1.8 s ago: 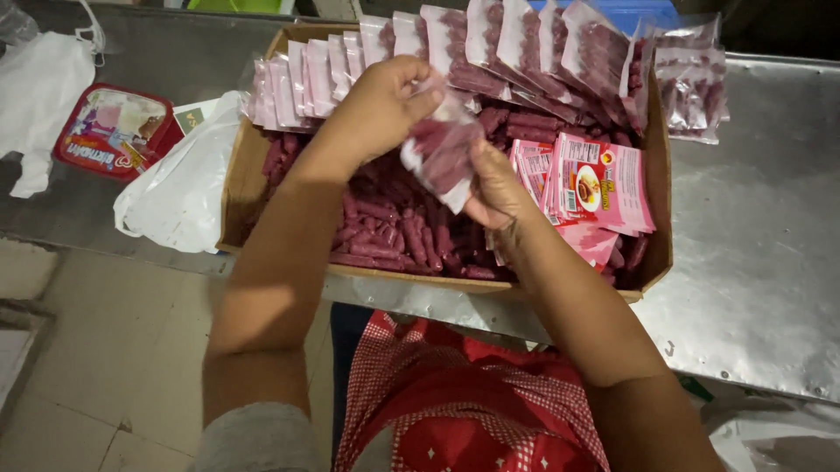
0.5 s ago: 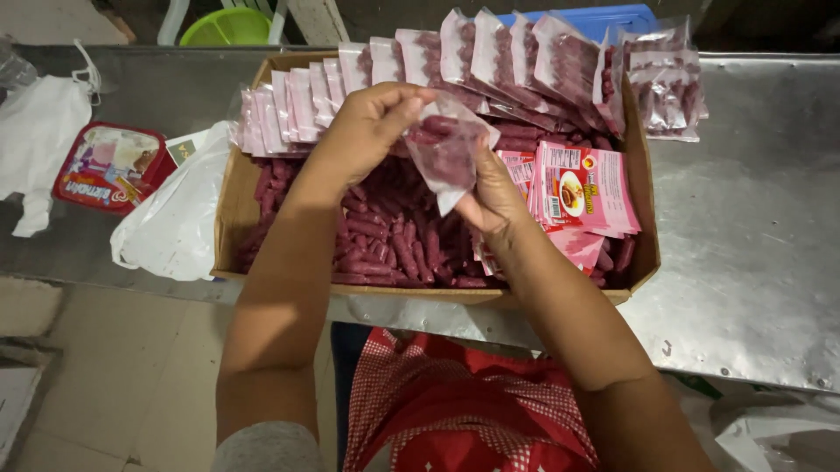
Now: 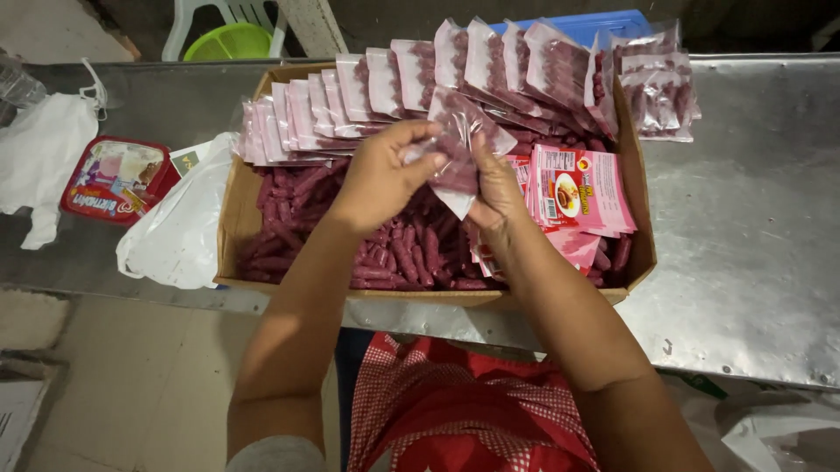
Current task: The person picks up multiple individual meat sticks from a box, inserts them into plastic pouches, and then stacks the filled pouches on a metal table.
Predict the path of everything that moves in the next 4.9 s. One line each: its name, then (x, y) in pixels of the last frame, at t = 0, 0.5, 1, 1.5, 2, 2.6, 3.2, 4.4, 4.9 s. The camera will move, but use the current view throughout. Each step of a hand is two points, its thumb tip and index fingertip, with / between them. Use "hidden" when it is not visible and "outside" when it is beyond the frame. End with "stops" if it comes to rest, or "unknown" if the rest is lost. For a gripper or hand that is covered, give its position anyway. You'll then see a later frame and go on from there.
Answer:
clear pouch of meat sticks: (458, 148) (452, 144) (523, 102) (808, 187) (758, 205) (769, 207) (784, 215) (722, 173) (685, 168)
clear pouch of meat sticks: (600, 87) (600, 87) (600, 87) (629, 79) (640, 72) (791, 152) (711, 129) hidden (770, 99)
left hand: (446, 166)/(442, 134) (446, 132)/(404, 86) (461, 52)/(464, 53) (643, 82)/(587, 103) (630, 65)/(627, 56) (744, 130)/(737, 119) (686, 114)/(696, 112) (752, 142)/(745, 152) (691, 105)/(700, 92)
right hand: (478, 139)/(455, 134) (517, 121)/(451, 106) (563, 105)/(547, 56) outside outside/(805, 184) (819, 215)/(793, 180) (836, 242)/outside (805, 207)/(789, 194) (763, 195)/(767, 191)

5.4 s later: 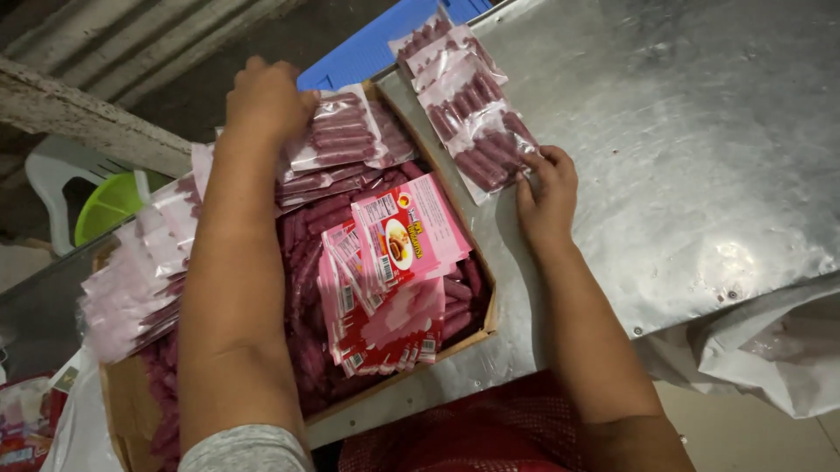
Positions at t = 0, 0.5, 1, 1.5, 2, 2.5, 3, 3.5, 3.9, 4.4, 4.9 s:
clear pouch of meat sticks: (493, 152) (501, 153) (501, 152) (452, 110) stops
clear pouch of meat sticks: (331, 128) (331, 128) (331, 128) (331, 128) (325, 127) (335, 108) (513, 153) (491, 156) (465, 156) stops
clear pouch of meat sticks: hidden hidden hidden hidden hidden hidden (300, 140) (300, 140) (296, 138) (301, 141) (372, 138)
left hand: (316, 92)/(295, 74) (486, 104)/(501, 94) (478, 101)/(495, 102) (474, 77)/(484, 57) (298, 107)/(273, 92) (303, 61)/(302, 66) (499, 97)/(508, 107) (494, 103)/(498, 73) (276, 109)/(249, 86) (279, 119)/(263, 118) (357, 79)/(352, 76)
right hand: (522, 175)/(524, 156) (506, 186)/(503, 171) (499, 191)/(497, 166) (471, 209)/(482, 164) (487, 192)/(487, 170) (511, 173)/(517, 151) (569, 167)/(605, 134) (487, 188)/(537, 136) (498, 178)/(509, 152) (509, 188)/(515, 162) (459, 164)/(471, 102)

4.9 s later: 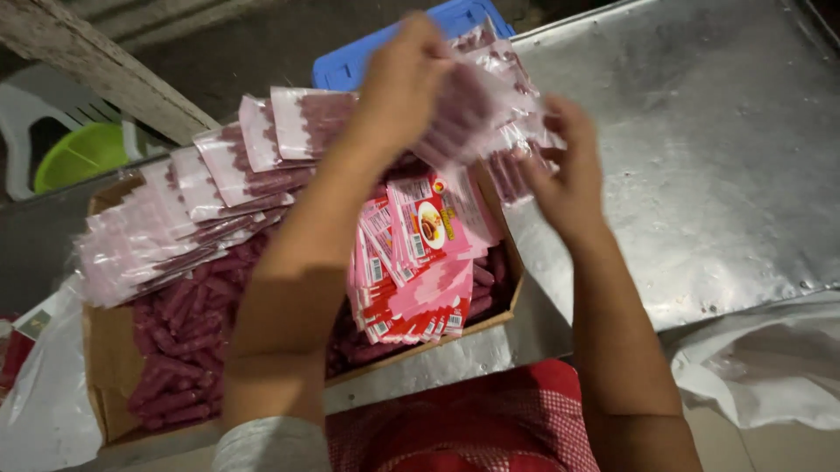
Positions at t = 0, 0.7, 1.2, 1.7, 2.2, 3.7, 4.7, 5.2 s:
clear pouch of meat sticks: (466, 115) (533, 191) (516, 181) stops
clear pouch of meat sticks: (418, 117) (418, 117) (421, 127) (495, 108) (538, 221) hidden (521, 204) (521, 204)
clear pouch of meat sticks: hidden (312, 127) (312, 127) (312, 127) (312, 127) (559, 201) (546, 250) (533, 247)
left hand: (442, 64)/(442, 60) (551, 160)/(560, 143) (421, 104)/(389, 102) (490, 92)/(494, 65) (557, 196)/(557, 180) (569, 144)/(567, 143) (341, 119)/(339, 107) unknown
right hand: (518, 158)/(547, 103) (542, 212)/(577, 172) (539, 212)/(561, 173) (607, 205)/(641, 171) (530, 246)/(560, 213) (576, 237)/(624, 202) (520, 267)/(528, 243) (548, 270)/(554, 250)

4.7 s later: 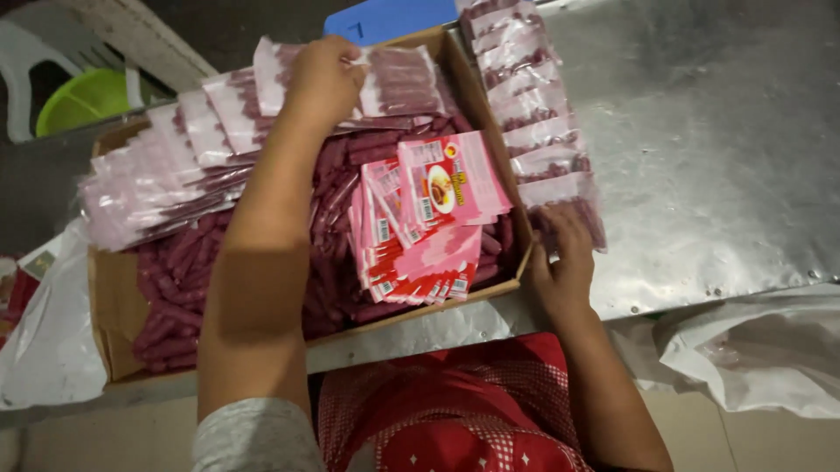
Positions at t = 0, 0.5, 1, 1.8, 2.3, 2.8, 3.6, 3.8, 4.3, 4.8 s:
clear pouch of meat sticks: (400, 81) (403, 85) (406, 89) (401, 87) (402, 83) (453, 135) (565, 253) (557, 273) stops
clear pouch of meat sticks: (278, 76) (278, 76) (278, 76) (278, 76) (278, 76) (278, 76) (278, 76) (278, 76) (297, 88) (306, 113)
right hand: (533, 235)/(543, 210) (562, 238)/(570, 217) (575, 242)/(592, 219) (618, 253)/(640, 229) (613, 246)/(636, 219) (582, 166)/(594, 134) (576, 240)/(612, 212) (582, 246)/(616, 224) (587, 255)/(600, 230) (522, 245)/(521, 216)

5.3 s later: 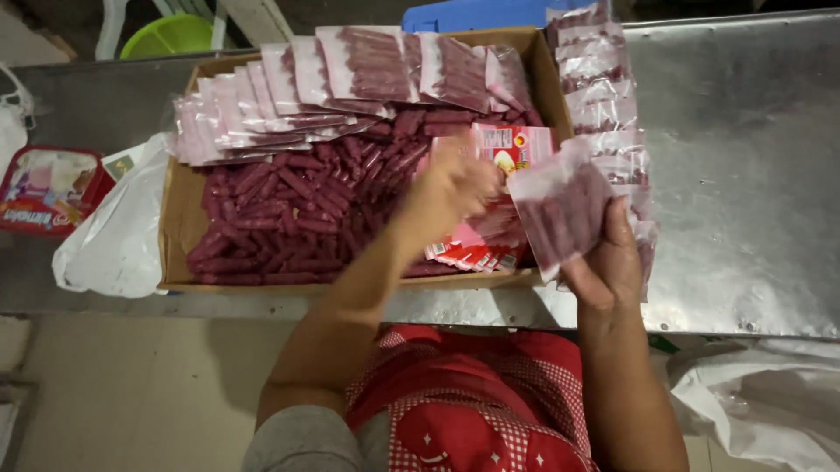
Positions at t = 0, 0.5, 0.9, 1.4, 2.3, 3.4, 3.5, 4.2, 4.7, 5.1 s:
clear pouch of meat sticks: (562, 207) (525, 158) (523, 159) (538, 154) (547, 176) (579, 181) (576, 182) (578, 171) (749, 49) (709, 27)
clear pouch of meat sticks: (365, 63) (365, 63) (376, 67) (520, 153) (534, 165) (563, 172) (560, 170) (566, 157) hidden hidden
clear pouch of meat sticks: hidden hidden hidden (341, 71) (365, 83) (538, 155) (535, 158) (548, 148) hidden hidden
clear pouch of meat sticks: (454, 71) (454, 71) (454, 71) (454, 71) (454, 71) (455, 79) (455, 86) (526, 138) (723, 51) (698, 33)
left hand: (482, 189)/(474, 164) (357, 103)/(334, 95) (355, 47)/(352, 61) (483, 137)/(470, 128) (379, 84)/(378, 87) (442, 97)/(441, 100) (437, 98)/(439, 104) (534, 207)/(509, 147) (707, 80)/outside (685, 53)/outside
right hand: (622, 190)/(581, 178) (574, 151)/(539, 141) (590, 154)/(546, 137) (560, 159)/(531, 117) (576, 162)/(551, 147) (618, 166)/(588, 138) (618, 165)/(588, 138) (609, 155)/(569, 132) (770, 79)/(750, 44) (710, 60)/(730, 32)

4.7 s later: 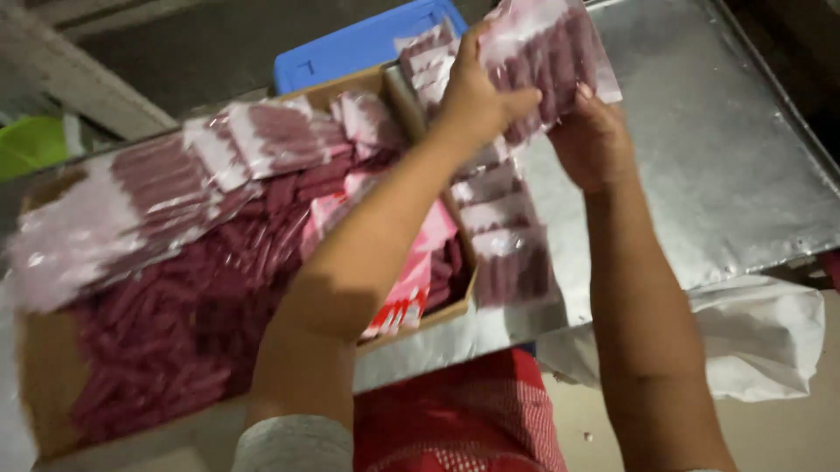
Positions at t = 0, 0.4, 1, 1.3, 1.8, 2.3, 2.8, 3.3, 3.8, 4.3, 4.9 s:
clear pouch of meat sticks: (558, 63) (535, 39) (526, 63) (520, 68) (521, 66) (526, 59) stops
clear pouch of meat sticks: (538, 68) (529, 43) (528, 68) (523, 71) (522, 72) (533, 70) stops
clear pouch of meat sticks: (276, 136) (276, 136) (276, 136) (276, 136) (276, 136) (276, 136) (271, 141) (296, 152) (492, 244) (589, 243) (653, 201)
clear pouch of meat sticks: (369, 123) (369, 123) (369, 123) (369, 123) (369, 123) (369, 123) (369, 123) (369, 123) (369, 123) (380, 127) (415, 61)
left hand: (536, 95)/(497, 25) (525, 60)/(507, 6) (525, 61)/(505, 22) (529, 13)/(490, 55) outside/(490, 28) (293, 85)/(284, 61) (259, 151)/(240, 147) (272, 139)/(280, 128) (388, 160)/(393, 151) (376, 115)/(357, 114) (392, 41)/(380, 36)
right hand: (579, 91)/(556, 60) (546, 63)/(556, 33) (524, 96)/(568, 35) (503, 116)/(550, 52) (504, 116)/(559, 50) (539, 191)/(576, 132) (438, 278)/(457, 204) (407, 294)/(402, 241) (535, 230)/(504, 219) (641, 247)/(615, 232) (682, 219)/(663, 191)

